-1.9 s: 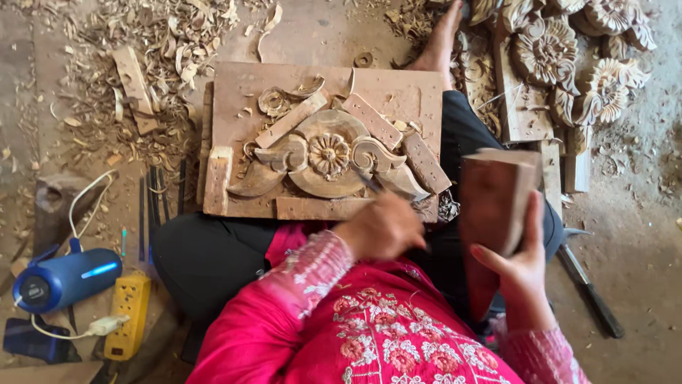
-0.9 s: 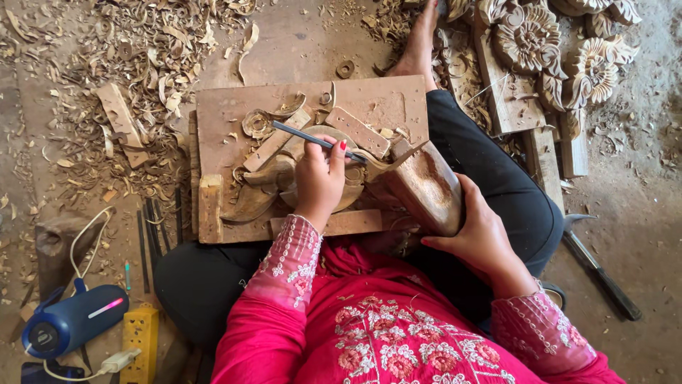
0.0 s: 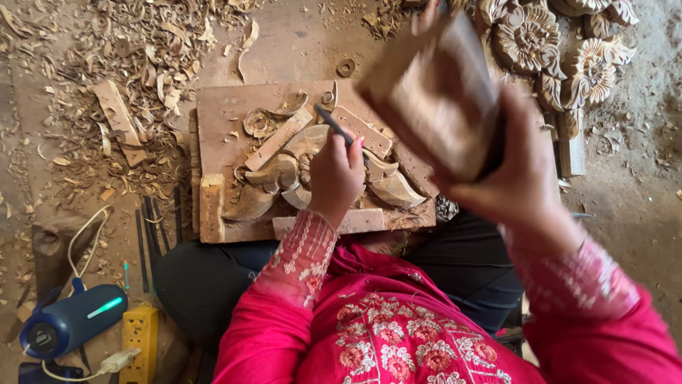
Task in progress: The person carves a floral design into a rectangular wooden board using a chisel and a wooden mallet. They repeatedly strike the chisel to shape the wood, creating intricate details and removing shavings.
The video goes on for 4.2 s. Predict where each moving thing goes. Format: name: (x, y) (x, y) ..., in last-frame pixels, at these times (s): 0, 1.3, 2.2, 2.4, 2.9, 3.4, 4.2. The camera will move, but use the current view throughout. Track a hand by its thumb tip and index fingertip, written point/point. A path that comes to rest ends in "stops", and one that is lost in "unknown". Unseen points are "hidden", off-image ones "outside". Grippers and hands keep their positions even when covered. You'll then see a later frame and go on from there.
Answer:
dark metal chisel: (343, 134) (378, 106) (357, 117) (358, 128) (365, 143) (422, 188) (424, 163)
wooden block mallet: (437, 98) outside (408, 21) (391, 54) (361, 75) (555, 199) (587, 190)
left hand: (359, 140)/(353, 140) (384, 127)/(377, 121) (372, 138)/(362, 130) (372, 140)/(359, 138) (375, 143)/(371, 144) (449, 199)/(439, 179) (443, 163)/(431, 169)
right hand: (434, 175)/(494, 83) (446, 40)/outside (416, 64)/outside (406, 85)/(387, 14) (381, 98)/(334, 48) (524, 232)/(600, 189) (545, 246)/(653, 181)

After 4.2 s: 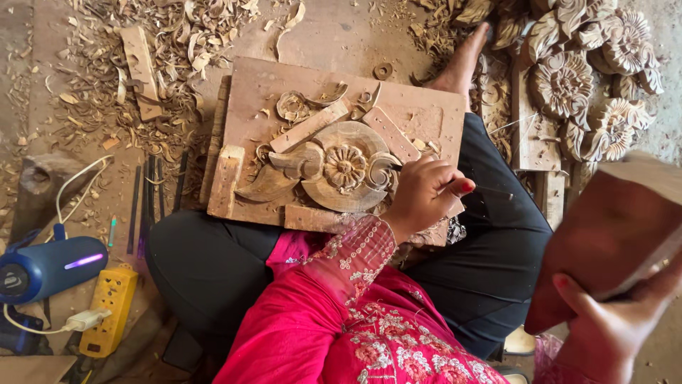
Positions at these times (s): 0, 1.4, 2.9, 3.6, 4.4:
dark metal chisel: (452, 181) (444, 151) (401, 242) (387, 276) (382, 201)
wooden block mallet: (607, 240) (556, 174) (534, 180) (456, 220) (461, 209)
left hand: (474, 186)/(455, 188) (480, 147)/(465, 155) (417, 249)/(418, 228) (413, 286)/(415, 250) (396, 214)/(390, 208)
right hand: (556, 286)/(671, 244) (547, 217)/(609, 136) (532, 214)/(555, 137) (443, 259)/(499, 201) (441, 249)/(500, 199)

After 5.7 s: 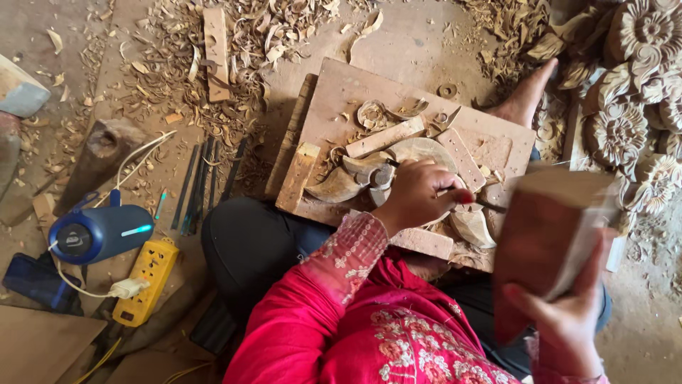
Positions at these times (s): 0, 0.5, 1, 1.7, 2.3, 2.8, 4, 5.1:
dark metal chisel: (442, 188) (441, 165) (439, 156) (430, 153) (423, 145) (432, 152) (418, 125) (408, 137)
wooden block mallet: (546, 243) (543, 201) (581, 179) (526, 179) (609, 147) (601, 140) (569, 91) (593, 107)
left hand: (471, 199)/(451, 198) (479, 169)/(454, 174) (472, 160)/(446, 164) (461, 152)/(440, 158) (452, 132)/(438, 141) (455, 147)/(439, 154) (427, 114)/(422, 121) (430, 129)/(421, 136)
right hand: (509, 292)/(591, 229) (522, 240)/(586, 165) (554, 221)/(614, 158) (505, 217)/(578, 137) (635, 147)/(618, 114) (597, 185)/(614, 122) (526, 142)/(557, 46) (561, 149)/(568, 103)

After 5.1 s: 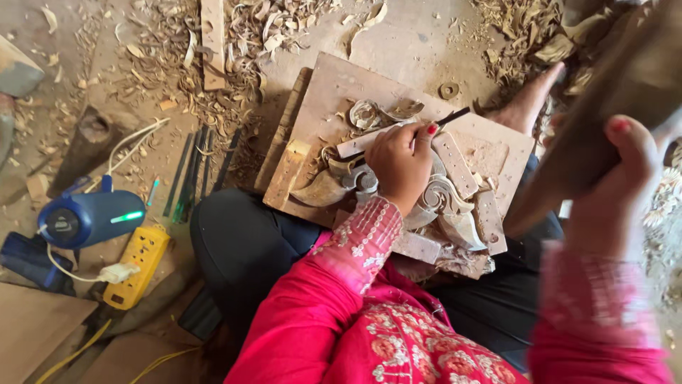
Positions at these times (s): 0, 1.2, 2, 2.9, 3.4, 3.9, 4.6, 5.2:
dark metal chisel: (410, 137) (407, 184) (420, 247) (350, 127) (370, 111) (386, 114) (414, 127) (424, 135)
wooden block mallet: (602, 117) (498, 224) (510, 266) (477, 185) (461, 43) (488, 48) (493, 78) (522, 90)
left hand: (433, 130)/(423, 136) (441, 186)/(426, 188) (423, 252)/(414, 245) (374, 149)/(364, 144) (381, 141)/(374, 133) (391, 145)/(386, 138) (400, 154)/(397, 148) (400, 159)/(400, 150)
right hand: (565, 159)/(576, 112) (479, 261)/(551, 202) (470, 300)/(546, 247) (456, 231)/(528, 180) (438, 72)/(464, 24) (471, 77)/(502, 17) (506, 129)/(555, 51) (515, 144)/(573, 78)

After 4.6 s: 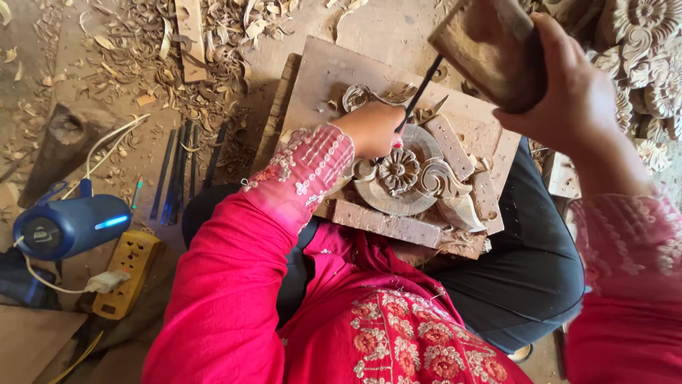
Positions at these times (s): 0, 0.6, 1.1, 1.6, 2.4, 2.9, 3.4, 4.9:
dark metal chisel: (410, 108) (420, 116) (422, 129) (433, 155) (433, 168) (439, 201) (431, 221) (381, 239)
wooden block mallet: (492, 51) (522, 63) (520, 95) (539, 150) (558, 189) (555, 242) (523, 284) (411, 332)
left hand: (397, 137)/(393, 131) (397, 143)/(397, 133) (395, 147)/(399, 142) (391, 161)/(399, 158) (452, 163)/(453, 166) (447, 204)/(445, 206) (431, 221)/(431, 226) (392, 231)/(376, 234)
right hand: (507, 105)/(559, 18) (514, 120)/(575, 47) (518, 145)/(575, 91) (509, 190)/(583, 154) (515, 239)/(605, 173) (492, 289)/(588, 234) (461, 311)/(540, 277) (418, 372)/(388, 373)

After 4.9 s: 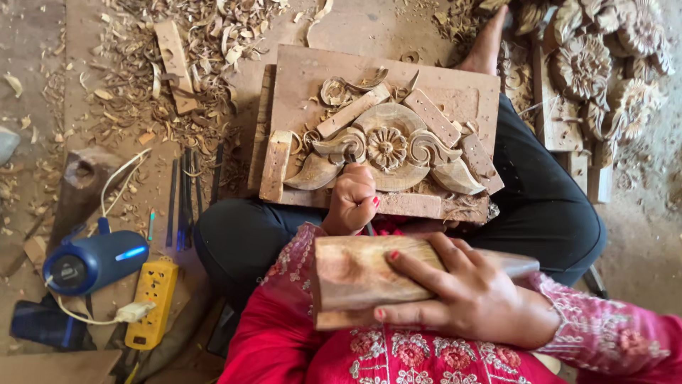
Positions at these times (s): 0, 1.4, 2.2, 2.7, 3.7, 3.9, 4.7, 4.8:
dark metal chisel: (364, 211) (271, 151) (409, 155) (415, 149) (397, 126) (391, 105) (372, 85) (372, 85)
wooden block mallet: (400, 279) (401, 241) (471, 192) (478, 192) (497, 116) (491, 83) (445, 23) (432, 25)
left hand: (373, 202)/(359, 208) (210, 138)/(266, 168) (428, 160)/(427, 157) (457, 152)/(446, 133) (429, 111)/(424, 120) (416, 84)/(413, 94) (381, 63)/(383, 65) (379, 62)/(379, 62)
right hand: (416, 318)/(381, 316) (409, 280)/(390, 258) (465, 230)/(502, 177) (469, 231)/(511, 173) (483, 160)/(543, 115) (479, 132)/(542, 74) (447, 76)/outside (450, 82)/outside

